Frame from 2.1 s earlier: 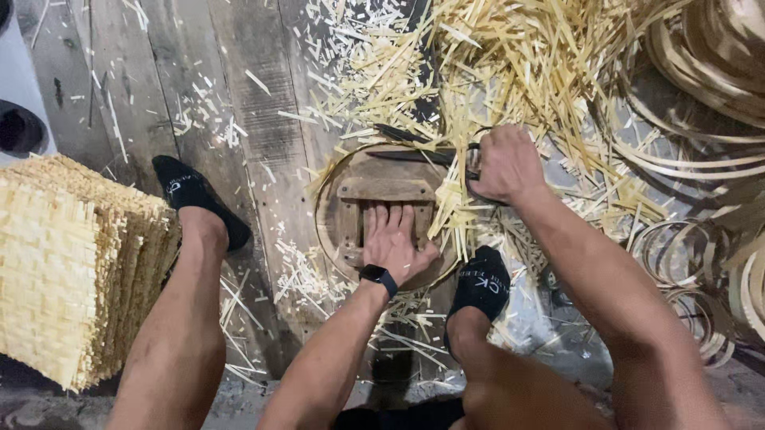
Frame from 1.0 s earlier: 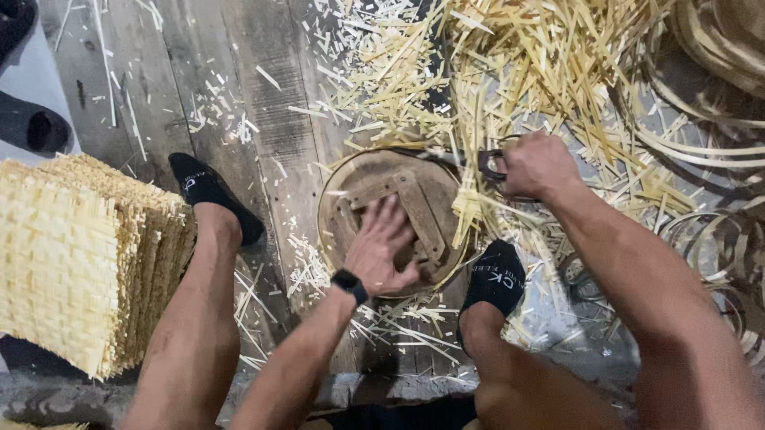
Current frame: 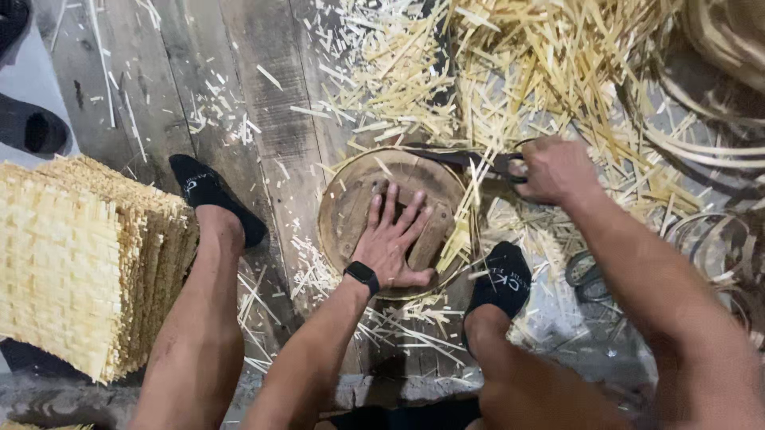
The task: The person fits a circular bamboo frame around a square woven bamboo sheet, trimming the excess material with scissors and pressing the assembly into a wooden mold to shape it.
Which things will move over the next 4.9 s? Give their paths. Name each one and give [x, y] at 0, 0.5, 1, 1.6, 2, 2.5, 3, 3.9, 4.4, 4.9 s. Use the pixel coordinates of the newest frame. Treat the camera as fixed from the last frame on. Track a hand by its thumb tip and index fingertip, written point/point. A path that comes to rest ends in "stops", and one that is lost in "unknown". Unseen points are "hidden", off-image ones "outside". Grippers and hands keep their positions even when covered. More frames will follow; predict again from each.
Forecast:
large black scissors: [476, 162] [485, 152] [570, 238] [557, 125] [531, 126] stops
round wooden mold: [393, 221] [393, 217] [381, 204] [407, 194] [404, 206] [402, 191] [398, 193] [390, 160] [396, 186] [391, 185]
round woven bamboo tray: [393, 222] [391, 217] [378, 207] [409, 195] [406, 201] [399, 191] [386, 198] [368, 174] [372, 204] [305, 222]
left hand: [432, 278]/[430, 204] [412, 284]/[438, 220] [430, 235]/[411, 184] [407, 128]/[402, 112] [436, 128]/[422, 129] [402, 101]/[395, 104] [340, 162]/[333, 163] [345, 220]/[350, 221] [344, 212]/[343, 213] [350, 226]/[316, 192]
right hand: [513, 180]/[536, 169] [527, 175]/[540, 169] [586, 250]/[609, 250] [545, 181]/[570, 164] [477, 208]/[481, 211] [476, 205]/[481, 205] [467, 215]/[468, 212] [460, 196]/[466, 199] [416, 199]/[430, 168] [408, 183]/[396, 168]

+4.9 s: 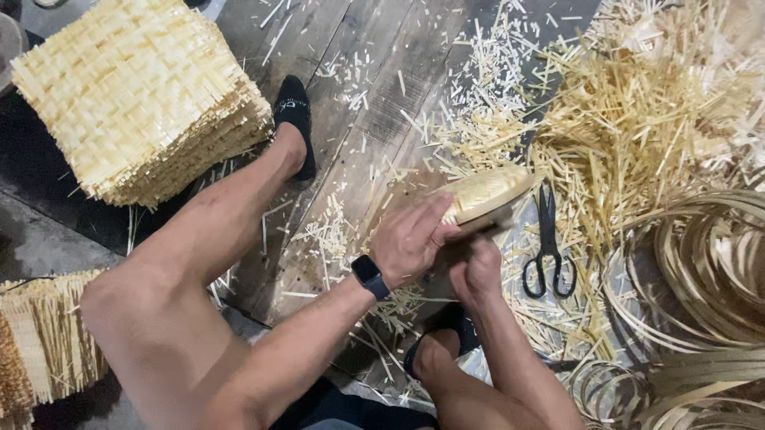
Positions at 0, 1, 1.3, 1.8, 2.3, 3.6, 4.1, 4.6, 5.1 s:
round wooden mold: [478, 220] [476, 239] [485, 222] [475, 224] [471, 219] hidden hidden hidden [456, 212]
round woven bamboo tray: [476, 196] outside stops
square woven bamboo sheet: [126, 90] [126, 90] [126, 90] [159, 80] [187, 76] [460, 230] [461, 211] [470, 216] [511, 250]
left hand: [452, 224]/[453, 187] [379, 109]/[374, 69] [221, 155]/[194, 105] [191, 155]/[175, 134] [254, 132]/[248, 137] [397, 218]/[380, 213] [427, 266]/[413, 267] [402, 209]/[389, 200] [463, 285]/[468, 281]
right hand: [473, 229]/[464, 215] [512, 248]/[492, 232] [511, 267]/[514, 248] [481, 279]/[462, 284] [481, 278]/[467, 284] [513, 272]/[517, 273] [518, 235]/[547, 216] [460, 263]/[481, 229] [451, 265]/[464, 232]

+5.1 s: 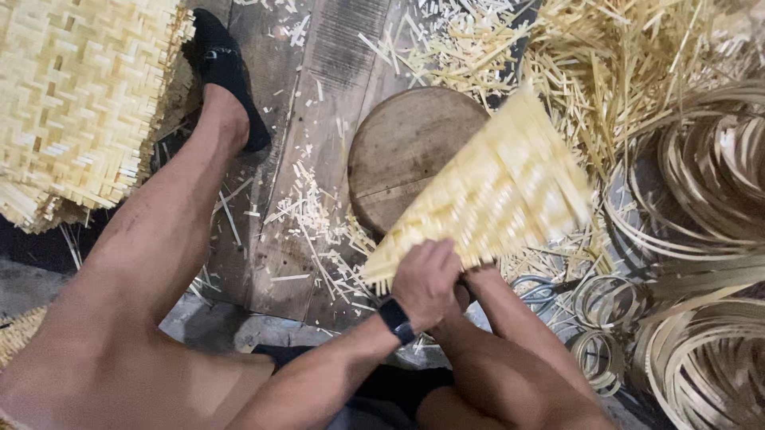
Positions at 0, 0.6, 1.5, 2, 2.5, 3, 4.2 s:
square woven bamboo sheet: [490, 197] [440, 156] [424, 161] [409, 181] [471, 171] stops
circular bamboo hoop: hidden hidden hidden hidden hidden [665, 395] [595, 198]
left hand: [440, 256]/[445, 250] [357, 171]/[343, 162] [395, 244]/[397, 243] [387, 243]/[389, 243] [492, 297]/[484, 299] [616, 293]/[640, 256] [370, 143]/[410, 160]
right hand: [424, 225]/[434, 186] [422, 224]/[432, 182] [430, 231]/[442, 188] [444, 245]/[459, 203] [607, 345]/[665, 314] [587, 406]/[647, 385] outside

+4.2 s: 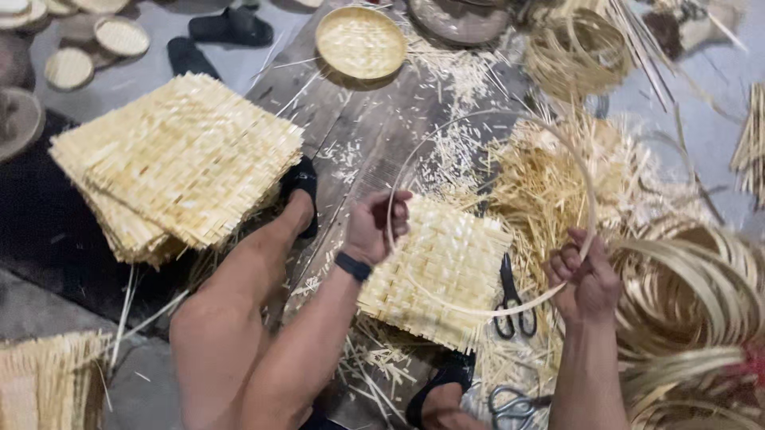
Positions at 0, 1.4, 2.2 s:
circular bamboo hoop: [491, 213] [408, 241] [406, 249]
left hand: [384, 185]/[404, 196] [348, 228]/[343, 223] [351, 233]/[350, 229]
right hand: [600, 232]/[569, 237] [459, 266]/[466, 264] [460, 274]/[463, 275]

